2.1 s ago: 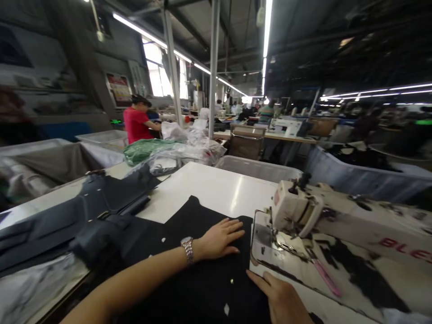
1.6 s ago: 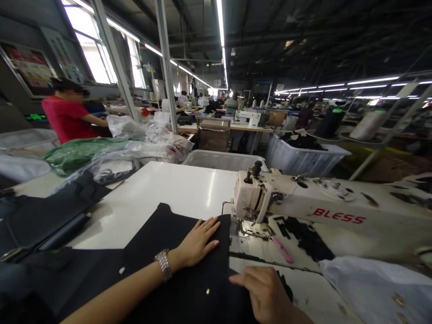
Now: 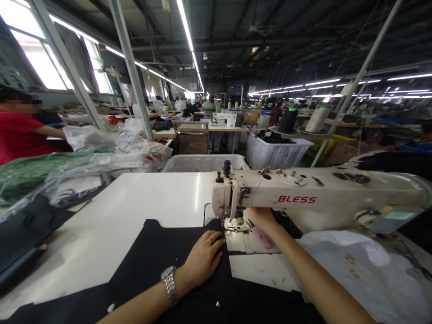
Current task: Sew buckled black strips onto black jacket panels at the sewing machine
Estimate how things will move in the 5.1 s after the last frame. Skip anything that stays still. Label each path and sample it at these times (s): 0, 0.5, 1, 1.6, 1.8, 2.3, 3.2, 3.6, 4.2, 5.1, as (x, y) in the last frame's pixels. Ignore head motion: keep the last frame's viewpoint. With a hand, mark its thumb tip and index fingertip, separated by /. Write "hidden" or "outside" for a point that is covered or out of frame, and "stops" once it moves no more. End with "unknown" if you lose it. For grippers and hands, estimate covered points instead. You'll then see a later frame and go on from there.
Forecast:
short black strip: (248, 219) (240, 250) (240, 250) (240, 251) (240, 250) (235, 250) (234, 255) (233, 251) (232, 250) (224, 245)
small metal buckle: (350, 258) (350, 258) (348, 260) (279, 254) (250, 249) (238, 249) (233, 256) (231, 250) (229, 249) hidden
left hand: (222, 251)/(228, 240) (239, 248)/(238, 254) (240, 249)/(239, 252) (240, 250)/(238, 253) (238, 248)/(236, 253) (236, 250)/(235, 255) (236, 259)/(233, 252) (232, 250)/(225, 252) (230, 249)/(217, 249) (224, 244)/(228, 246)
right hand: (243, 208)/(243, 208) (268, 255)/(264, 253) (348, 260)/(349, 263) (287, 260)/(282, 257) (255, 251)/(252, 248) (238, 252)/(238, 244) (232, 254)/(235, 257) (236, 256)/(234, 256) (238, 255)/(235, 251) (237, 261)/(235, 249)

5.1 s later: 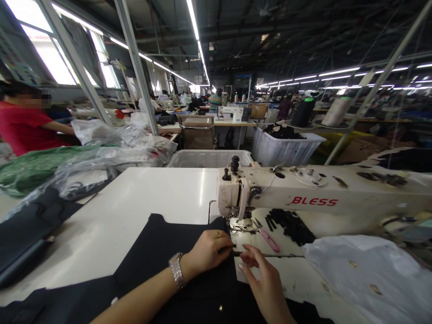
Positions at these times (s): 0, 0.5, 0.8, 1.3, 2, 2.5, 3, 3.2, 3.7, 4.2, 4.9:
black jacket panel: (175, 281) (179, 279) (180, 274) (182, 273) stops
short black strip: (231, 247) (227, 223) stops
left hand: (230, 246)/(235, 248) (224, 230)/(222, 233) (221, 231)/(224, 230) (223, 226)/(226, 225) stops
right hand: (244, 265)/(242, 251) (241, 289)/(241, 270) (244, 291)/(243, 271) (243, 292)/(243, 272) (244, 286)/(242, 279) (243, 288)/(242, 284) (243, 286)/(242, 283) (243, 286)/(242, 283) (243, 287)/(242, 283) (242, 287)/(241, 284) (241, 292)/(241, 284)

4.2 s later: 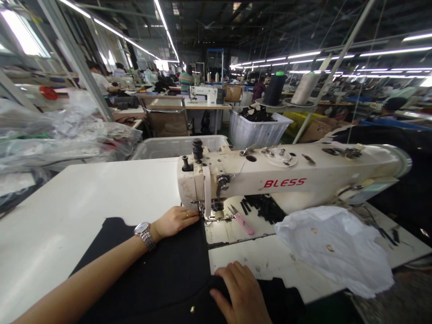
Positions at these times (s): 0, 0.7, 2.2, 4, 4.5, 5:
black jacket panel: (147, 283) (146, 282) outside hidden hidden hidden
short black strip: (201, 216) (201, 216) (160, 215) hidden hidden hidden
left hand: (193, 221)/(200, 219) (191, 219)/(199, 218) (139, 220)/(150, 214) unknown
right hand: (215, 284)/(215, 280) (216, 287)/(215, 279) (136, 290)/(123, 287) (154, 263)/(149, 253) unknown

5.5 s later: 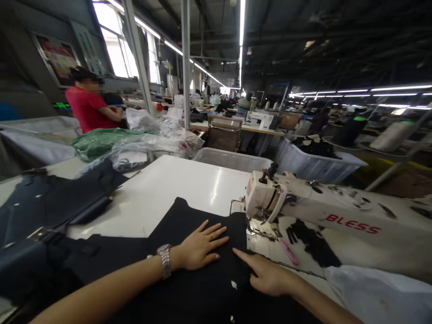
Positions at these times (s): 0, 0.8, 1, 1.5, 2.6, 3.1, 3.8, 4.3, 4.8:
black jacket panel: (179, 270) (203, 270) (206, 269) (209, 256) stops
short black strip: hidden hidden (293, 230) (281, 230) (259, 253) (255, 249) (253, 249) (254, 248) (255, 254)
small metal buckle: hidden (387, 302) (387, 302) (387, 302) (392, 298) (261, 250) stops
left hand: (219, 257)/(231, 238) (226, 261)/(239, 246) (238, 257)/(239, 253) (256, 251)/(258, 244) (259, 252)/(255, 254) (254, 248)/(251, 249) (254, 247)/(249, 249) (254, 245)/(256, 254) (256, 253)/(259, 260)
right hand: (255, 279)/(235, 249) (290, 244)/(284, 240) (291, 232)/(294, 233) (283, 236)/(282, 237) (387, 302)/(382, 303) (259, 251)/(260, 254) (255, 251)/(258, 254) (256, 250)/(256, 252) (252, 256)/(258, 260)

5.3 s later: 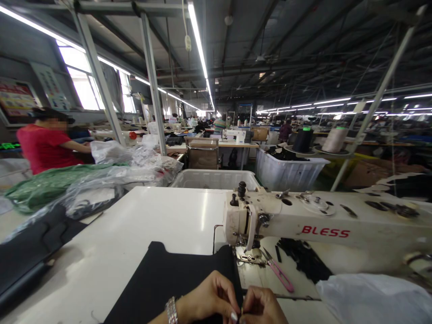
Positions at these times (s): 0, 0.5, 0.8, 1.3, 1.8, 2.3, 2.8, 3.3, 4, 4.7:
black jacket panel: (172, 293) (172, 293) (172, 293) (172, 293) (172, 293) (172, 293) (172, 293) outside (190, 309) (193, 311)
short black strip: (240, 316) (239, 318) (238, 297) (238, 294) (239, 294) (238, 293) (243, 294) (232, 268) (231, 261) (234, 254)
small metal buckle: (242, 311) (239, 318) (239, 298) (238, 293) (238, 294) (237, 294) (244, 293) hidden hidden hidden
left hand: (237, 316)/(235, 315) outside/(238, 315) (235, 302)/(230, 295) (237, 298)/(232, 279) (237, 299)/(233, 276) (237, 293)/(230, 273) (242, 301)/(244, 294) (233, 272)/(231, 279) (226, 270)/(230, 270) (228, 259)/(233, 260)
right hand: (234, 323)/(249, 317) (236, 323)/(252, 318) (239, 301)/(243, 305) (237, 301)/(242, 302) (240, 293)/(241, 300) (240, 291)/(239, 298) (244, 287)/(248, 301) outside/(248, 321) outside outside

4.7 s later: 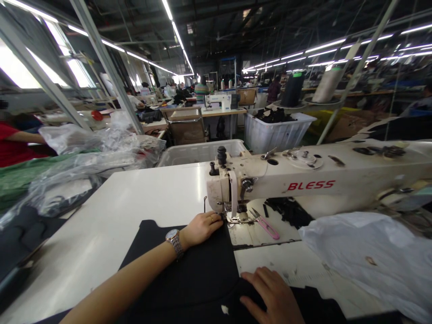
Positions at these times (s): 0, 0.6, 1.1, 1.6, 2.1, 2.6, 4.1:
black jacket panel: (179, 283) (178, 284) (177, 284) (176, 283) (175, 282) (176, 281) (146, 133)
black jacket panel: (19, 238) (19, 238) (19, 238) (19, 238) (19, 238) (19, 238) outside
left hand: (218, 225)/(223, 224) (218, 221)/(223, 221) (219, 221)/(223, 221) (218, 219)/(223, 220) (218, 218)/(223, 220) (218, 219)/(223, 221) outside
right hand: (245, 292)/(242, 279) (246, 292)/(242, 279) (244, 292)/(241, 279) (244, 293)/(241, 280) (244, 290)/(240, 277) (245, 288)/(241, 278) (166, 80)/(164, 64)

